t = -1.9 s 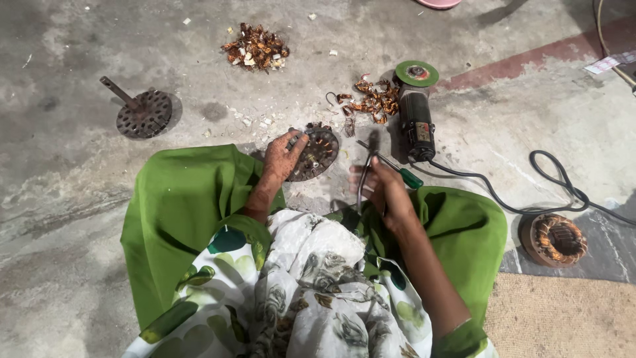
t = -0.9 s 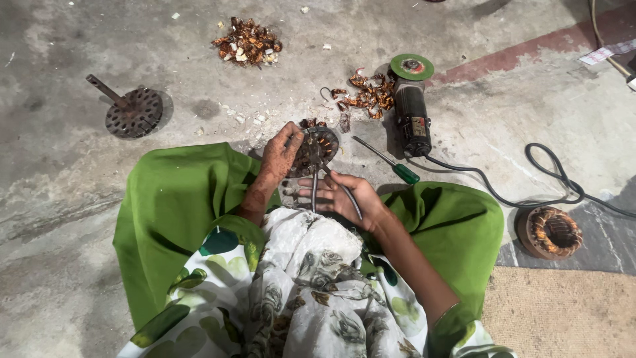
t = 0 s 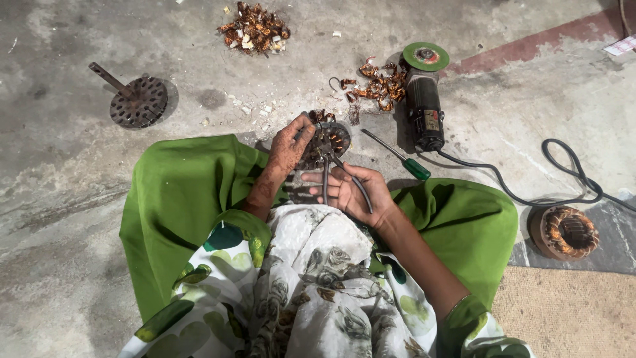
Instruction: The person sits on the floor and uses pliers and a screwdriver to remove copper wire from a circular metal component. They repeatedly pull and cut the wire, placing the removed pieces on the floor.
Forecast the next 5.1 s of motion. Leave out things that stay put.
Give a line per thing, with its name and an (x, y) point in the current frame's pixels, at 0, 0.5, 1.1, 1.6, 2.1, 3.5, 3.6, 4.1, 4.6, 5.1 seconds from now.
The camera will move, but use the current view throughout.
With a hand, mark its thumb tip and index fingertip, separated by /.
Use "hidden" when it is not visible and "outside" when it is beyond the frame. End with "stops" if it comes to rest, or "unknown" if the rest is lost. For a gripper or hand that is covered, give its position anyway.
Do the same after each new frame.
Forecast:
metal pliers: (333, 166) (333, 166) (341, 167) (347, 169) (346, 173) (345, 172) (344, 170) (345, 176) (340, 180) (342, 180)
left hand: (316, 124)/(313, 127) (316, 125)/(313, 129) (310, 119)/(308, 124) (312, 123)/(311, 123) (312, 119)/(306, 113) (308, 128)/(313, 120) (310, 127)/(310, 117) (311, 125)/(306, 124) (334, 118)/(329, 124) (348, 127)/(344, 133)
right hand: (346, 160)/(345, 180) (343, 162)/(325, 174) (350, 165)/(354, 181) (352, 177)/(337, 164) (354, 194)/(334, 174) (357, 199)/(342, 182) (357, 199)/(342, 182) (361, 205)/(359, 191) (352, 200)/(348, 197) (362, 204)/(360, 194)

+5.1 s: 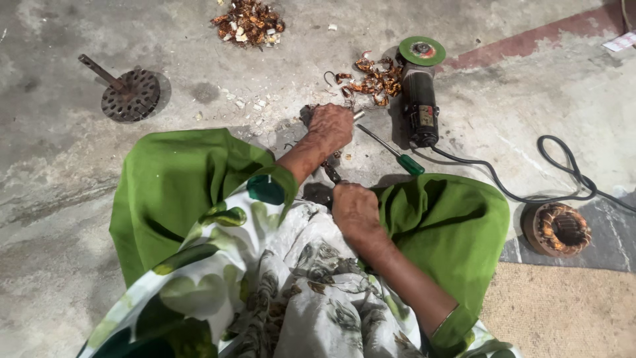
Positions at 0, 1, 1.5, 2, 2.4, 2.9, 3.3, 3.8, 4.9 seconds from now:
round slotted metal stator with shaft: (324, 147) (315, 144) (305, 130) (314, 140) (319, 141) (322, 139) (320, 140) (320, 140) (334, 138)
metal pliers: (334, 176) (327, 175) (367, 180) (367, 160) (353, 170) (336, 167) (340, 166) (341, 167) (350, 184)
left hand: (340, 122)/(336, 128) (309, 118)/(308, 117) (300, 100)/(293, 98) (319, 114)/(320, 121) (320, 116)/(316, 122) (317, 116)/(312, 122) (314, 118)/(310, 123) (315, 119)/(312, 123) (328, 111)/(321, 112)
right hand: (354, 200)/(352, 189) (337, 202)/(337, 192) (365, 217)/(365, 204) (367, 171)/(357, 162) (353, 195)/(343, 181) (346, 202)/(327, 172) (359, 199)/(333, 166) (350, 181)/(331, 164) (357, 230)/(358, 212)

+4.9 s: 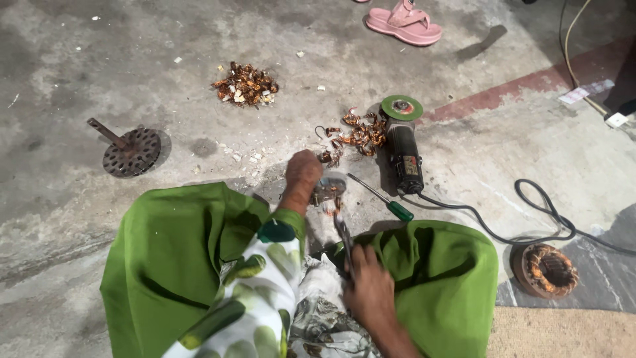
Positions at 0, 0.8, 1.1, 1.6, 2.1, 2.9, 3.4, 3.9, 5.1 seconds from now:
round slotted metal stator with shaft: (327, 188) (313, 186) (315, 185) (321, 186) (321, 186) (305, 193) stops
metal pliers: (344, 234) (344, 214) (319, 217) (315, 217) (319, 218) (405, 195) (342, 216) (316, 220) (325, 224)
left hand: (320, 164)/(314, 164) (308, 165)/(303, 165) (308, 166)/(303, 168) (310, 167)/(305, 168) (308, 169)/(302, 171) (311, 168)/(301, 174) (315, 167)/(301, 169) (313, 166)/(298, 172) (318, 175)/(308, 177)
right hand: (353, 280)/(353, 261) (347, 242)/(340, 222) (328, 252)/(316, 237) (319, 243)/(308, 224) (318, 223)/(311, 225) (394, 217)/(389, 216) (341, 244)/(333, 224) (320, 245)/(315, 230) (337, 257)/(328, 229)

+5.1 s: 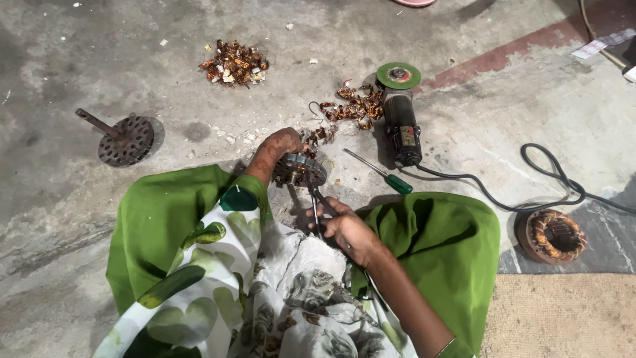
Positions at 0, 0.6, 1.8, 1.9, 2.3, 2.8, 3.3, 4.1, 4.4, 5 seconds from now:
round slotted metal stator with shaft: (300, 169) (294, 169) (311, 180) (311, 181) (314, 183) (316, 186) (289, 171) (291, 162) (300, 163) (297, 167)
metal pliers: (317, 201) (311, 198) (320, 213) (318, 214) (321, 221) (328, 226) (359, 183) (310, 188) (310, 189) (313, 207)
left hand: (310, 152)/(300, 155) (304, 151)/(289, 154) (313, 152)/(304, 145) (310, 153)/(303, 146) (315, 153)/(306, 145) (312, 152)/(305, 146) (279, 141)/(272, 136) (282, 143)/(275, 145) (289, 139)/(282, 139) (284, 143)/(280, 147)
right hand: (330, 233)/(321, 206) (323, 230)/(311, 206) (328, 238)/(324, 232) (326, 245)/(325, 237) (327, 255)/(325, 246) (334, 261)/(331, 253) (364, 240)/(360, 218) (322, 222)/(306, 203) (317, 215)/(307, 201) (320, 237)/(308, 223)

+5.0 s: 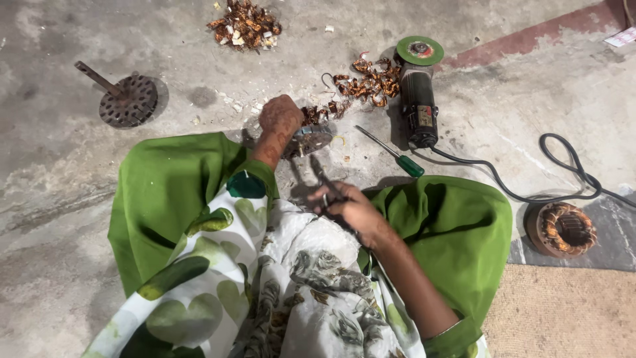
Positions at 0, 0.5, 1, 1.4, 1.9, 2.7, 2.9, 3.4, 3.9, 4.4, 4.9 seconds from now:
metal pliers: (323, 182) (320, 171) (319, 191) (425, 147) (332, 173) (315, 163) (316, 160) (312, 155) (321, 161) (410, 152) (337, 161)
left hand: (296, 114)/(291, 117) (295, 114)/(291, 115) (293, 110)/(287, 114) (289, 116)/(284, 115) (305, 109)/(299, 111) (306, 109)/(301, 108) (306, 109)/(302, 109) (307, 110)/(301, 110) (304, 107)/(299, 108) (288, 112)/(285, 112) (298, 113)/(290, 114)
right hand: (328, 213)/(317, 199) (326, 181)/(315, 181) (330, 198)/(333, 222) (411, 162)/(399, 165) (344, 203)/(333, 187) (329, 191)/(326, 179) (329, 190)/(324, 175) (329, 183)/(325, 171) (332, 167)/(324, 169) (404, 163)/(399, 169) (344, 180)/(336, 175)

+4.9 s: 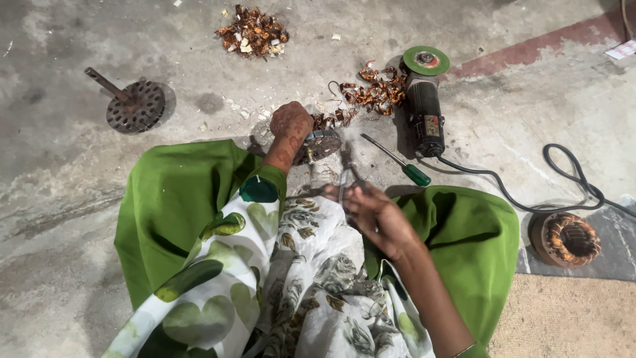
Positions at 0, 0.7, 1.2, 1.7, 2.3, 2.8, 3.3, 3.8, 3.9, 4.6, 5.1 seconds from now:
round slotted metal stator with shaft: (318, 146) (325, 146) (318, 149) (308, 148) (320, 143) (314, 133) (311, 150) stops
metal pliers: (348, 171) (325, 173) (417, 147) (350, 174) (370, 160) stops
green-handled screwdriver: (399, 162) (399, 162) (399, 162) (399, 162) (371, 137) (376, 136) (356, 134) (344, 96) (338, 93) (332, 86) (321, 83)
left hand: (307, 121)/(299, 122) (311, 119)/(305, 119) (304, 121)/(300, 125) (304, 119)/(300, 121) (332, 143)/(334, 133) (303, 119)/(302, 112) (312, 130)/(303, 116) stops
right hand: (356, 191)/(346, 185) (335, 183)/(327, 194) (397, 169)/(392, 164) (350, 189)/(355, 182) (387, 161)/(391, 150) (399, 169)/(405, 162) (387, 156)/(389, 142) (376, 114)/(385, 105) (371, 113)/(379, 104) (363, 117)/(372, 106) (354, 122)/(363, 109)

